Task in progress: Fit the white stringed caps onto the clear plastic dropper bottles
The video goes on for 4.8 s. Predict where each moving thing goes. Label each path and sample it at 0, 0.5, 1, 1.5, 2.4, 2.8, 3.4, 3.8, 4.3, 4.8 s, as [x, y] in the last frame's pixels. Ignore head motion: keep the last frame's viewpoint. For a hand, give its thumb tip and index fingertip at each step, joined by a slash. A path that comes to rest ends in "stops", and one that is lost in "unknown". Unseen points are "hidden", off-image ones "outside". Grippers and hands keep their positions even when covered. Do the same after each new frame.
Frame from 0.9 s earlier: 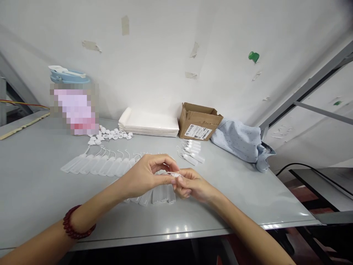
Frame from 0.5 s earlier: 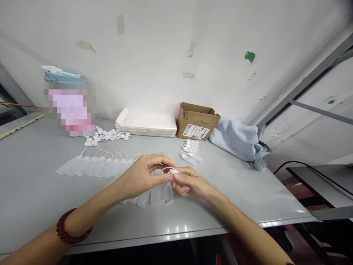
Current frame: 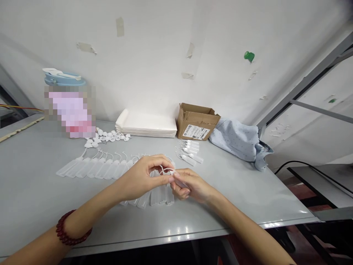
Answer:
clear plastic dropper bottle: [181, 181] [182, 181] [183, 175] [182, 177] [181, 180] [180, 181] [176, 167] [176, 167] [176, 167] [182, 157]
white stringed cap: [172, 173] [172, 172] [176, 166] [174, 169] [173, 172] [171, 175] [169, 165] [169, 165] [169, 166] [175, 154]
left hand: [175, 176]/[177, 175] [175, 173]/[177, 175] [178, 167]/[175, 171] [177, 171]/[177, 172] [176, 176]/[173, 177] [175, 179]/[173, 180] [169, 164]/[169, 169] [169, 163]/[171, 166] [168, 167]/[170, 171] [150, 148]/[151, 145]
right hand: [174, 171]/[177, 189] [174, 168]/[178, 186] [177, 162]/[179, 179] [175, 163]/[177, 182] [174, 167]/[177, 187] [172, 168]/[176, 188] [177, 161]/[176, 171] [177, 163]/[174, 170] [178, 162]/[172, 171] [183, 153]/[178, 157]

